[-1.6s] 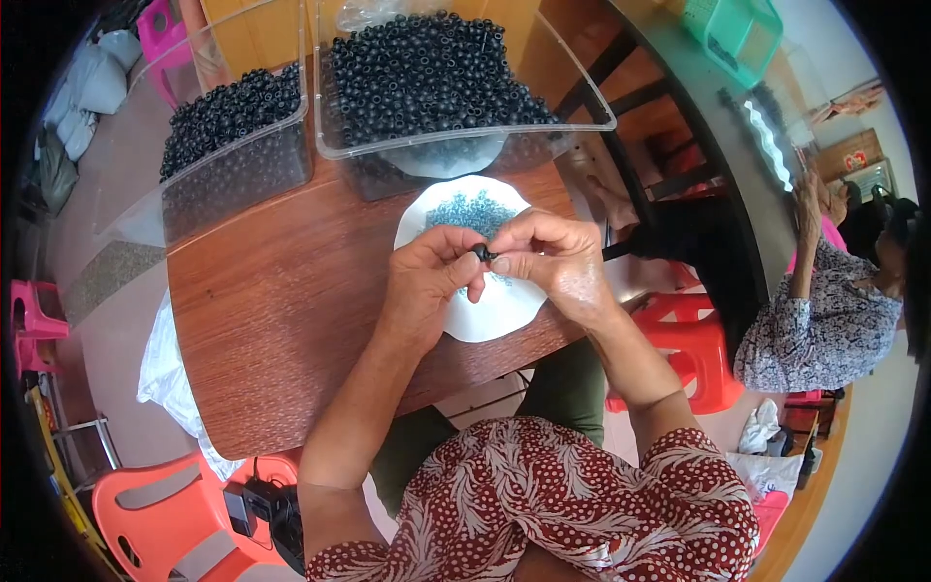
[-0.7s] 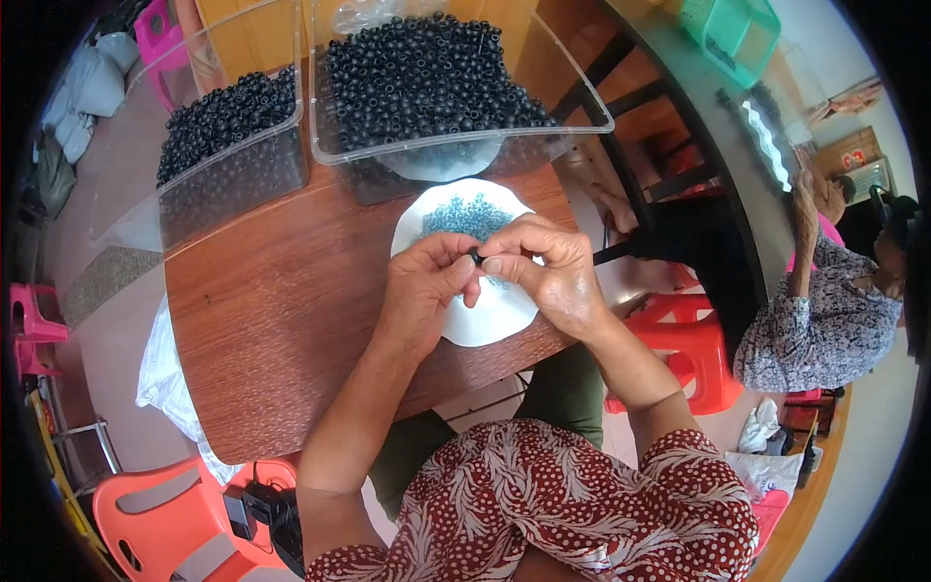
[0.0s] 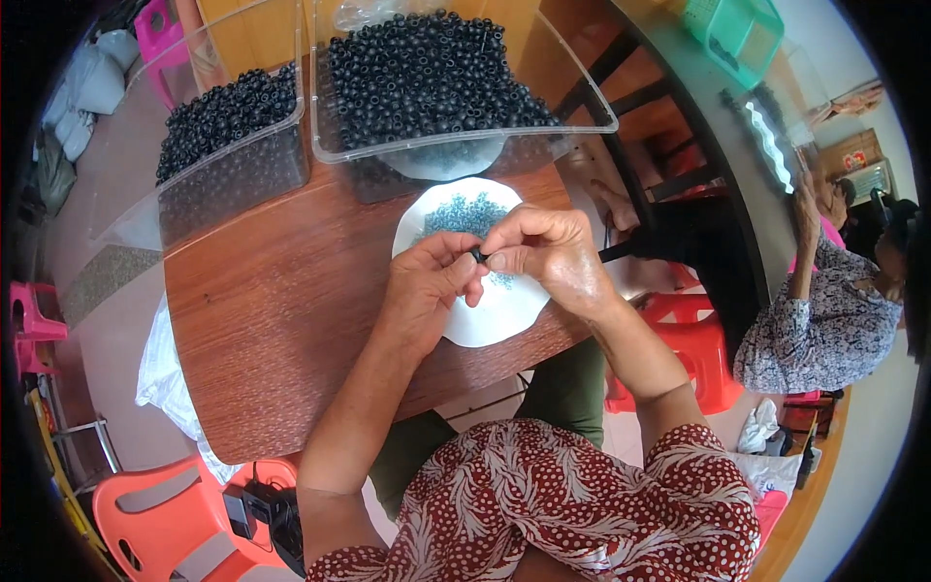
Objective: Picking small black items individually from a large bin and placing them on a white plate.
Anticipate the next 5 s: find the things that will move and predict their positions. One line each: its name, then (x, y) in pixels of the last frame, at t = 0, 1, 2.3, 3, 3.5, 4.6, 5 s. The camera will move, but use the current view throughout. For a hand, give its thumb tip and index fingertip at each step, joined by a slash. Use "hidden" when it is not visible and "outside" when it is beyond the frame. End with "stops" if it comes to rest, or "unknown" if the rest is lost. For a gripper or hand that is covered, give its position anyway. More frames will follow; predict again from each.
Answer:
black plastic bead: (479, 255) (477, 255) (461, 272) (388, 219) (196, 56) hidden hidden
right hand: (493, 261)/(491, 251) (492, 263)/(489, 246) (474, 294)/(461, 281) (545, 260)/(539, 245) (507, 287)/(500, 278) (514, 300)/(495, 280) (507, 299)/(509, 284)

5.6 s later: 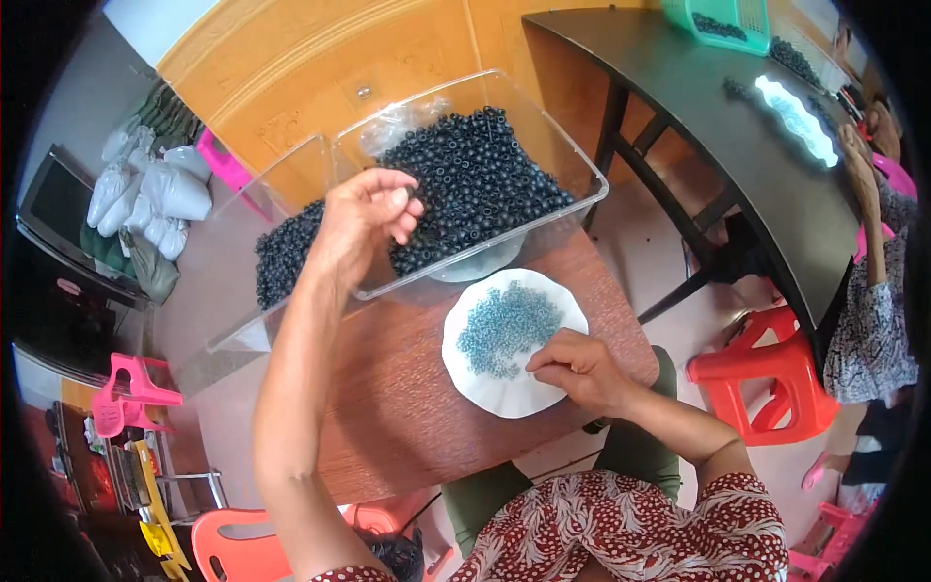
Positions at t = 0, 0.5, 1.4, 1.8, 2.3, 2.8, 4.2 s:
black plastic bead: (410, 192) (454, 327) (494, 338) (491, 341) (486, 336) (488, 338) (469, 347)
left hand: (408, 195)/(413, 188) (445, 333)/(456, 312) (483, 339)/(493, 328) (486, 343)/(494, 330) (480, 337)/(489, 325) (486, 342)/(490, 327) (461, 352)/(476, 339)
right hand: (541, 375)/(537, 369) (536, 371)/(532, 363) (511, 352)/(510, 345) (505, 343)/(502, 338) (509, 342)/(505, 334) (505, 343)/(501, 338) (476, 246)/(482, 243)

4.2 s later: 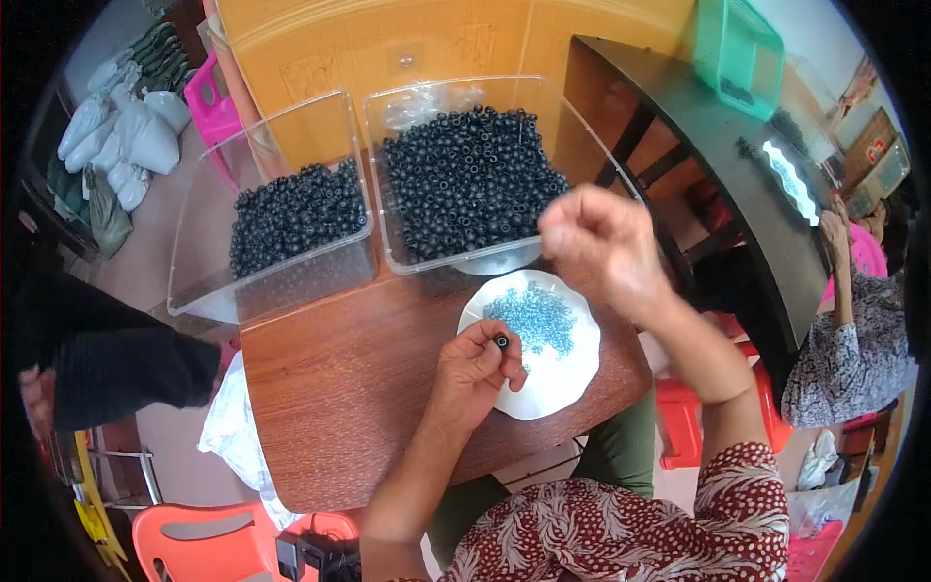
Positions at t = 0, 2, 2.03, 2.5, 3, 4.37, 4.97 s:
black plastic bead: (500, 342) (503, 345) (503, 342) (496, 324) (490, 337) (511, 336) (513, 337)
left hand: (494, 346)/(506, 334) (497, 352)/(506, 340) (498, 350)/(507, 338) (489, 326)/(496, 319) (487, 335)/(492, 324) (503, 338)/(508, 326) (506, 340)/(512, 328)
right hand: (546, 236)/(547, 235) (483, 186)/(482, 185) (484, 185)/(482, 184) (513, 178)/(510, 179) (532, 195)/(526, 193) (526, 341)/(525, 328) (528, 345)/(527, 336)

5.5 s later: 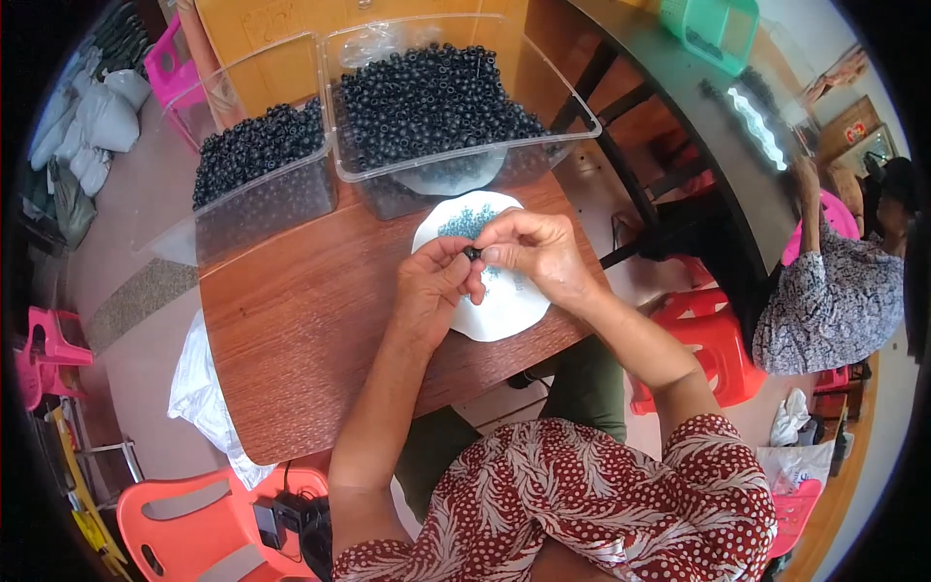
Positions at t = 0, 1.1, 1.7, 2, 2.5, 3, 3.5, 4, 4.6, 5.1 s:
black plastic bead: (471, 253) (435, 252) (475, 256) (470, 259) (476, 258) (482, 261) (484, 268) (482, 271) (464, 257) hidden
left hand: (465, 255)/(471, 246) (433, 254)/(433, 242) (468, 260)/(474, 247) (466, 262)/(470, 252) (470, 262)/(474, 252) (479, 268)/(479, 256) (483, 273)/(485, 261) (482, 275)/(486, 265) (466, 262)/(465, 251) (255, 133)/(245, 119)
right hand: (487, 261)/(483, 246) (497, 269)/(486, 258) (507, 259)/(501, 243) (492, 267)/(491, 246) (494, 269)/(494, 255) (494, 269)/(497, 256) (498, 277)/(487, 244) (486, 280)/(485, 250) (513, 271)/(505, 255) (558, 248)/(549, 242)

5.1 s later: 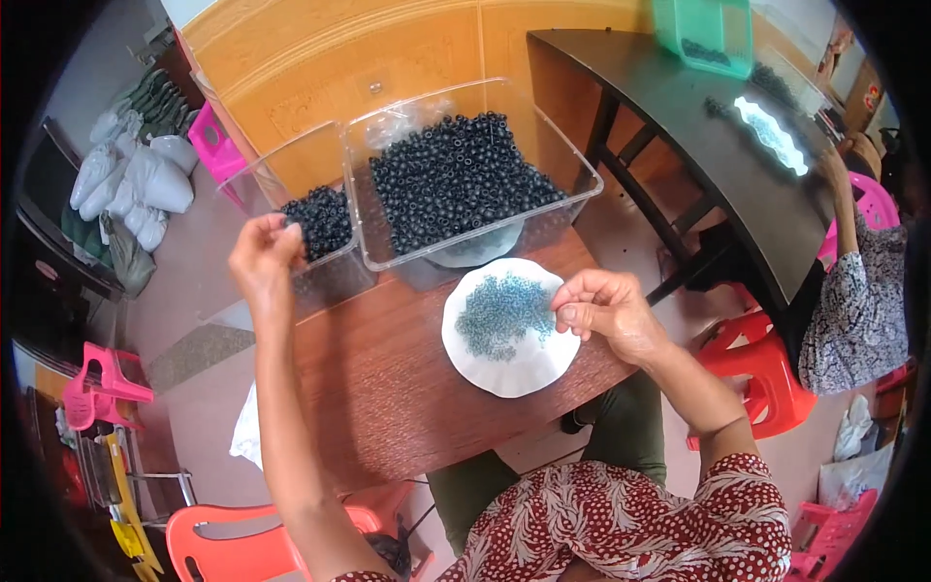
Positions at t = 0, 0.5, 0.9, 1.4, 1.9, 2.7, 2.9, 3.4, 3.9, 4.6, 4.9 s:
black plastic bead: hidden hidden hidden hidden hidden (458, 306) (465, 312) (482, 328) (500, 343) (511, 342) (514, 342)
left hand: (295, 230)/(284, 217) (460, 325)/(453, 308) (516, 344)/(515, 334) (502, 337)/(504, 330) (457, 327)/(459, 315) (447, 312)/(447, 291) (463, 319)/(459, 300) (473, 338)/(473, 321) (494, 347)/(498, 333) (505, 344)/(511, 334) (510, 345)/(513, 336)
right hand: (564, 312)/(556, 306) (498, 182)/(494, 180) (461, 176)/(450, 168) (456, 180)/(450, 179) (437, 179)/(429, 176) (475, 320)/(472, 314) (480, 324)/(477, 317) (499, 328)/(497, 319) (534, 345)/(529, 332) (544, 341)/(537, 325) (543, 340)/(538, 330)

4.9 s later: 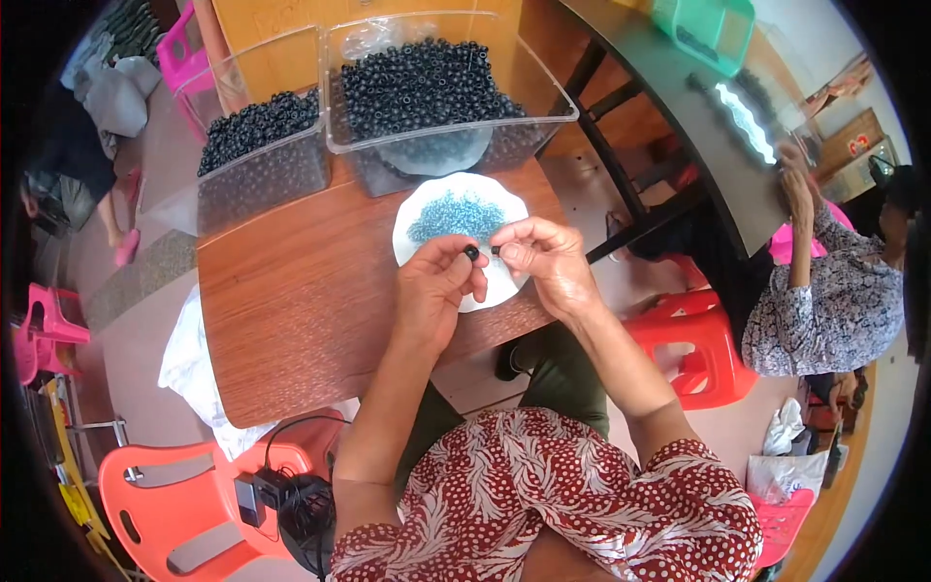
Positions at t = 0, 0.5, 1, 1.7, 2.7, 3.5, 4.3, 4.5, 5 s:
black plastic bead: (471, 252) (476, 256) (426, 233) (424, 238) (431, 240) (461, 250) stops
left hand: (467, 255)/(471, 246) (472, 260)/(478, 249) (423, 235)/(428, 226) (421, 241)/(426, 232) (428, 242)/(433, 233) (457, 255)/(460, 244) (448, 247)/(456, 237) stops
right hand: (504, 249)/(500, 239) (498, 249)/(496, 240) (512, 235)/(510, 229) (506, 261)/(496, 255) (511, 255)/(498, 248) (492, 248)/(497, 241) (470, 253)/(468, 240) (468, 241)/(465, 229) (475, 242)/(478, 227)

